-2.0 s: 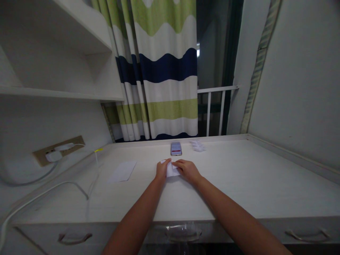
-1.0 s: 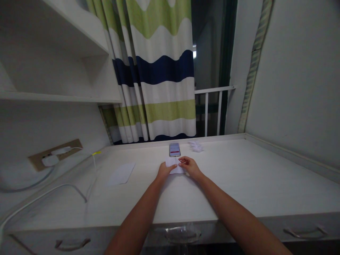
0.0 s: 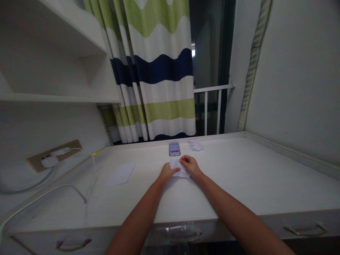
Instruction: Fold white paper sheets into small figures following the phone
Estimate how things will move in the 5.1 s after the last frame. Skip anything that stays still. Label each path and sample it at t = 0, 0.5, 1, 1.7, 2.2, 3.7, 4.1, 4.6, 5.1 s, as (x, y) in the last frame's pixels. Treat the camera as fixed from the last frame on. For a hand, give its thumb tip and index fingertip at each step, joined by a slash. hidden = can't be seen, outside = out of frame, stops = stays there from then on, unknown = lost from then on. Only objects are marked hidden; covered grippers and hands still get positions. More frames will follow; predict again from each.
folded white paper: (179, 169) (177, 167) (175, 165) (173, 163) (172, 162) (178, 168) (179, 170) stops
left hand: (180, 169)/(179, 165) (177, 166)/(176, 163) (176, 165)/(174, 162) (173, 163)/(171, 161) (172, 162)/(170, 160) (175, 161)/(175, 159) (175, 162)/(178, 159) (175, 160)/(179, 160) (178, 163)/(179, 169)

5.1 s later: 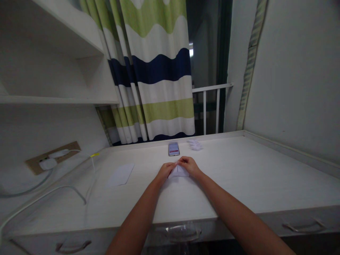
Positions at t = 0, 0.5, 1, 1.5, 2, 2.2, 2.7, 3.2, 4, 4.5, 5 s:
left hand: (177, 163)/(178, 169) (179, 165)/(179, 170) (180, 168)/(178, 172) (180, 168)/(178, 172) (180, 168)/(178, 172) (180, 168)/(178, 173) (180, 168)/(178, 173) (180, 167)/(178, 173) (178, 163)/(178, 169) (176, 162)/(177, 167) (181, 170)/(182, 169)

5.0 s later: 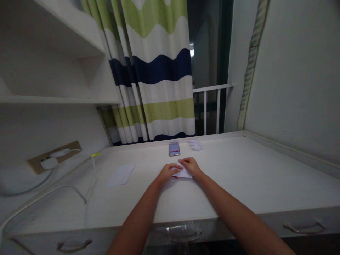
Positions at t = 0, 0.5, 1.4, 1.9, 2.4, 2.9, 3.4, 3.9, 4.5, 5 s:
folded white paper: (183, 171) (174, 161) (173, 161) (173, 161) (175, 163) (175, 167) (174, 167) (177, 164) stops
left hand: (181, 170)/(182, 169) (172, 161)/(172, 159) (171, 162)/(171, 159) (171, 162)/(172, 159) (172, 163)/(173, 161) (175, 164)/(175, 163) (175, 164)/(176, 163) (174, 162)/(177, 160) (176, 162)/(177, 158) (174, 160)/(175, 161)
right hand: (179, 160)/(180, 166) (179, 160)/(178, 157) (179, 160)/(177, 155) (179, 161)/(177, 155) (180, 164)/(178, 158) (176, 168)/(174, 164) (176, 166)/(174, 166) (179, 160)/(181, 164) (181, 157)/(182, 161) (181, 157)/(182, 161)

